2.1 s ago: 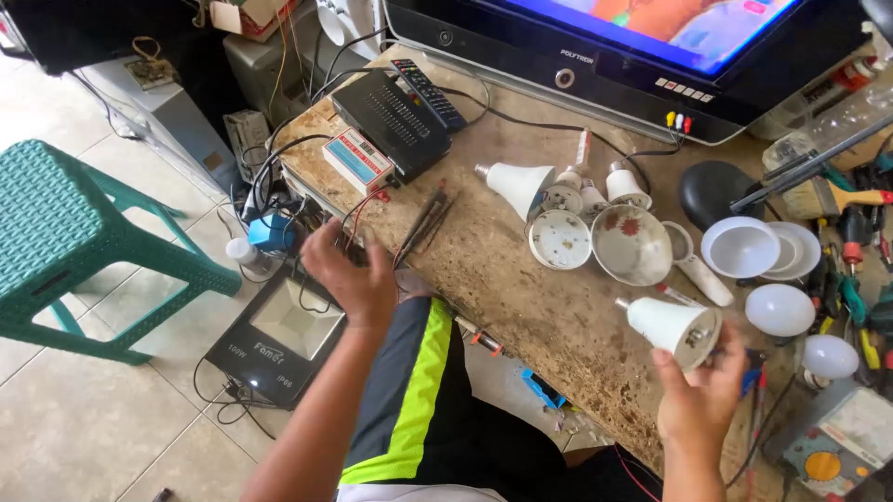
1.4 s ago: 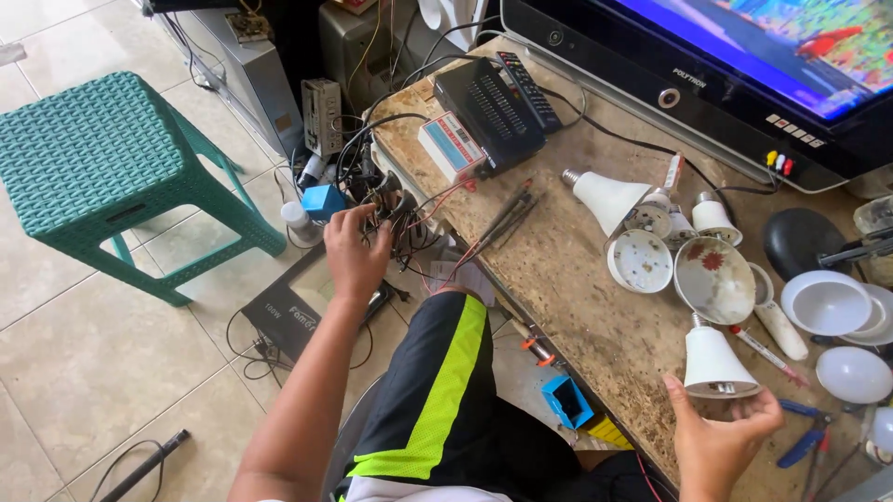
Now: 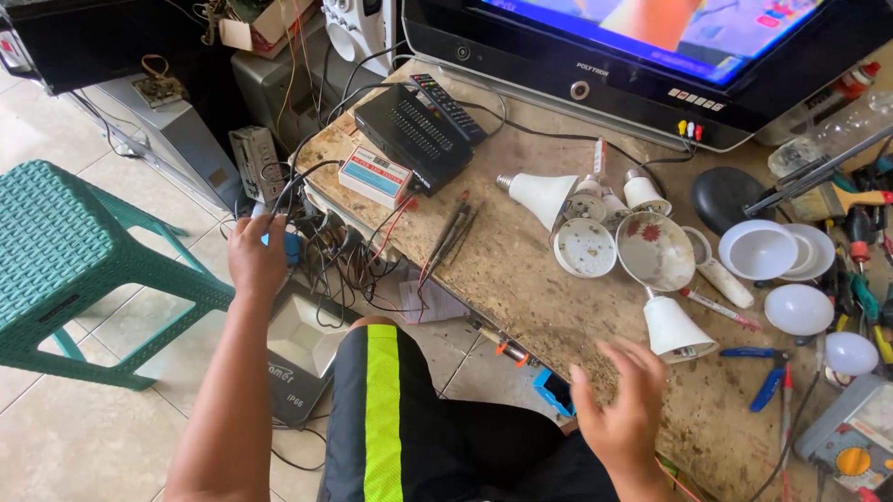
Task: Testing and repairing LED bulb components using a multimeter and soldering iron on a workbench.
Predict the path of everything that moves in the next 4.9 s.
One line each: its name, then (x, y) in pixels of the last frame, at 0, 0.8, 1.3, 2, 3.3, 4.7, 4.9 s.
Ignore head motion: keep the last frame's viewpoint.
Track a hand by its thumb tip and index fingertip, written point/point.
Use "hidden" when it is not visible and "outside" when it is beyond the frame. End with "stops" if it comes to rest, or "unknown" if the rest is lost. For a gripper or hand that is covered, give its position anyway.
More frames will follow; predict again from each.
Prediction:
white LED bulb body without dome: (674, 329) (674, 329) (674, 329) (674, 329) (670, 290) (642, 298) (642, 296)
LED tester box: (375, 176) (393, 197) (428, 207) stops
black tester probe: (456, 237) (453, 257) (466, 257) (466, 250) stops
left hand: (279, 217)/(273, 217) (417, 226)/(370, 161) (437, 241)/(397, 179) (467, 315)/(459, 298) (620, 261)/(590, 174) (634, 321)/(630, 274) (632, 319)/(630, 274)
right hand: (574, 372)/(600, 346) (496, 262)/(479, 252) (492, 276)/(481, 263) (620, 393)/(621, 385) (647, 310)/(731, 258) (630, 329)/(702, 273) (630, 327)/(703, 273)

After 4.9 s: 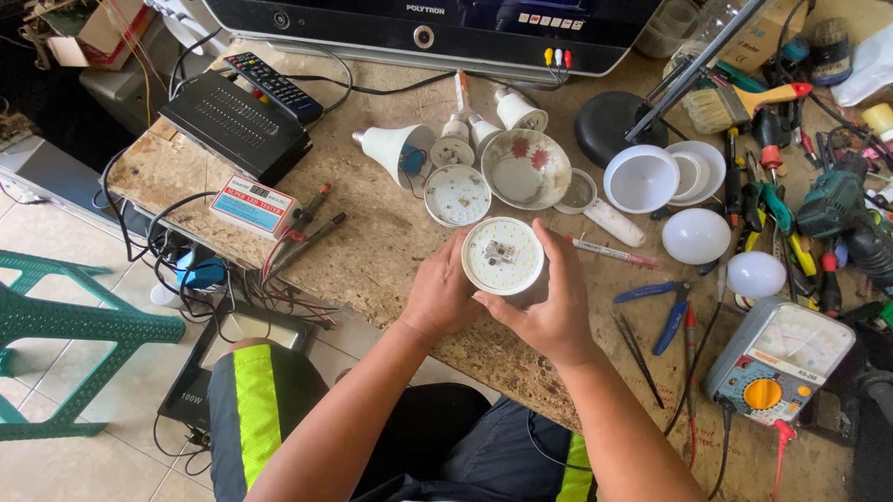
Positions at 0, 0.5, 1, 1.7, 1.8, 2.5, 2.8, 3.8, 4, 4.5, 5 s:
white LED bulb body without dome: (502, 257) (503, 256) (505, 255) (519, 274) (518, 276) (519, 275) (517, 272) stops
left hand: (495, 284)/(482, 235) (498, 284)/(482, 225) (504, 296)/(483, 239) (512, 303)/(502, 240) (510, 299)/(505, 239) (512, 297)/(507, 237) (513, 299)/(504, 237) (508, 300)/(500, 241) stops
right hand: (478, 296)/(541, 220) (480, 297)/(540, 219) (486, 299)/(541, 220) (549, 282)/(538, 247) (557, 279)/(542, 251) (557, 269)/(542, 246) (558, 267)/(543, 244) (571, 269)/(542, 241) (577, 272)/(540, 242) stops

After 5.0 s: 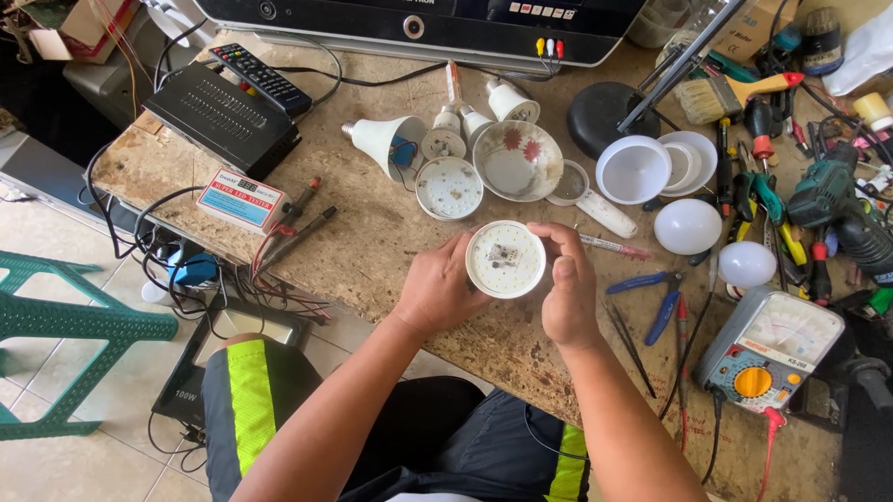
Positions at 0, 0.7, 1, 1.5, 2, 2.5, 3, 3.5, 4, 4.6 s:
white LED bulb body without dome: (505, 259) (503, 257) (505, 258) (507, 257) (503, 254) (511, 264) (506, 272) (496, 275) (498, 279) (517, 281)
left hand: (498, 288)/(486, 235) (495, 285)/(482, 231) (496, 282)/(489, 227) (496, 282)/(491, 224) (487, 276)/(485, 216) (483, 272)/(502, 217) (497, 297)/(507, 224) (500, 306)/(492, 240) (487, 292)/(491, 236) (508, 297)/(504, 237)
right hand: (570, 261)/(530, 230) (575, 260)/(532, 225) (570, 264)/(531, 229) (569, 261)/(532, 227) (569, 259)/(539, 230) (524, 252)/(543, 238) (517, 251)/(526, 247) (598, 250)/(587, 236) outside (547, 411)/(587, 356)

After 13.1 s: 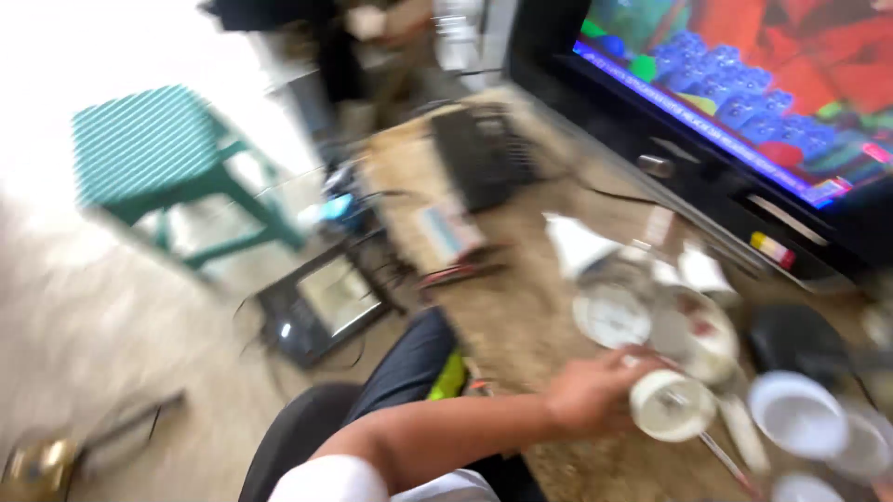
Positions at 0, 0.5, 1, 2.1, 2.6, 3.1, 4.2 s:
white LED bulb body without dome: (671, 404) (683, 399) (689, 424) (604, 438) outside (768, 487) (701, 456)
left hand: (650, 431)/(671, 368) (657, 418)/(693, 377) (659, 445)/(688, 384) (599, 483)/(612, 394) outside/(800, 463) outside/(796, 438) (686, 501)/(714, 414)

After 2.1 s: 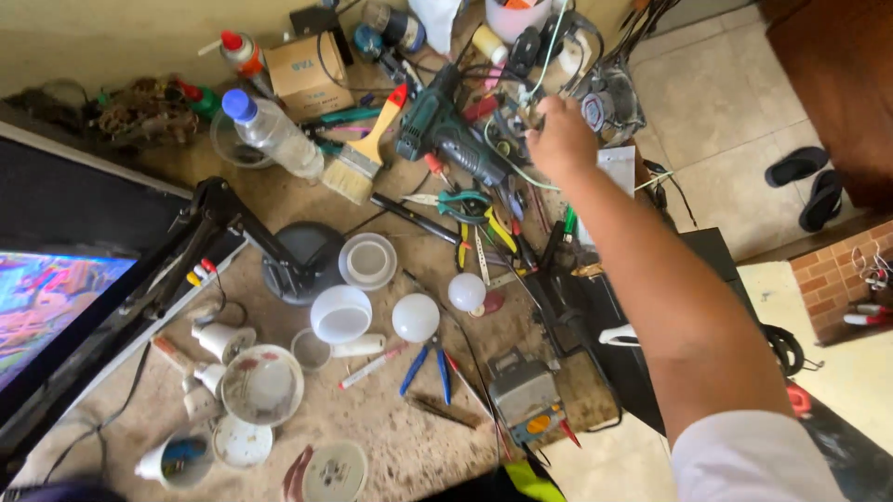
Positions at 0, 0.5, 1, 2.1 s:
white LED bulb body without dome: (335, 473) (353, 453) (332, 459) (319, 474)
blue-handled cutters: (428, 365) (428, 365) (428, 365) (417, 396)
left hand: (361, 492)/(308, 450) (372, 467)/(319, 432) (353, 473)/(296, 441) (350, 489)/(289, 462)
right hand: (527, 138)/(535, 127) (505, 281)/(458, 268) (485, 260)/(461, 258) (419, 381)/(426, 378)

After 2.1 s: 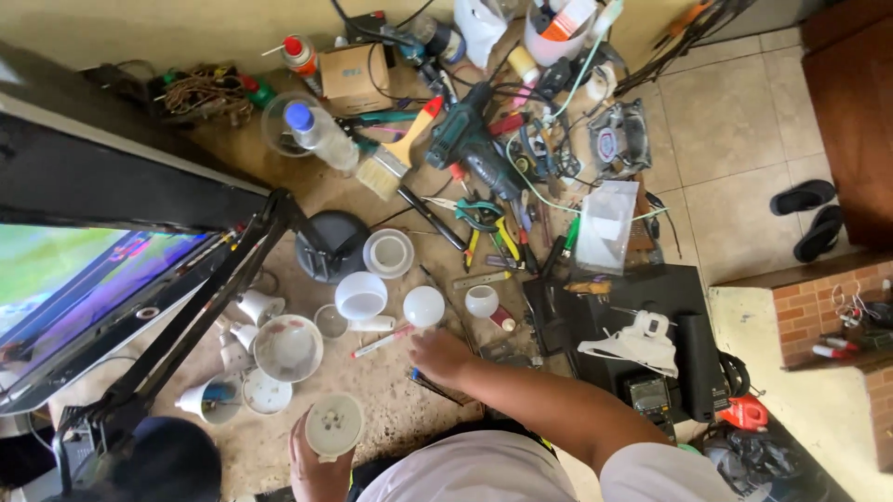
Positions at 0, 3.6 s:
paintbrush with yellow and red handle: (395, 155) (425, 135)
right hand: (421, 359)/(427, 358) (423, 161)/(431, 124)

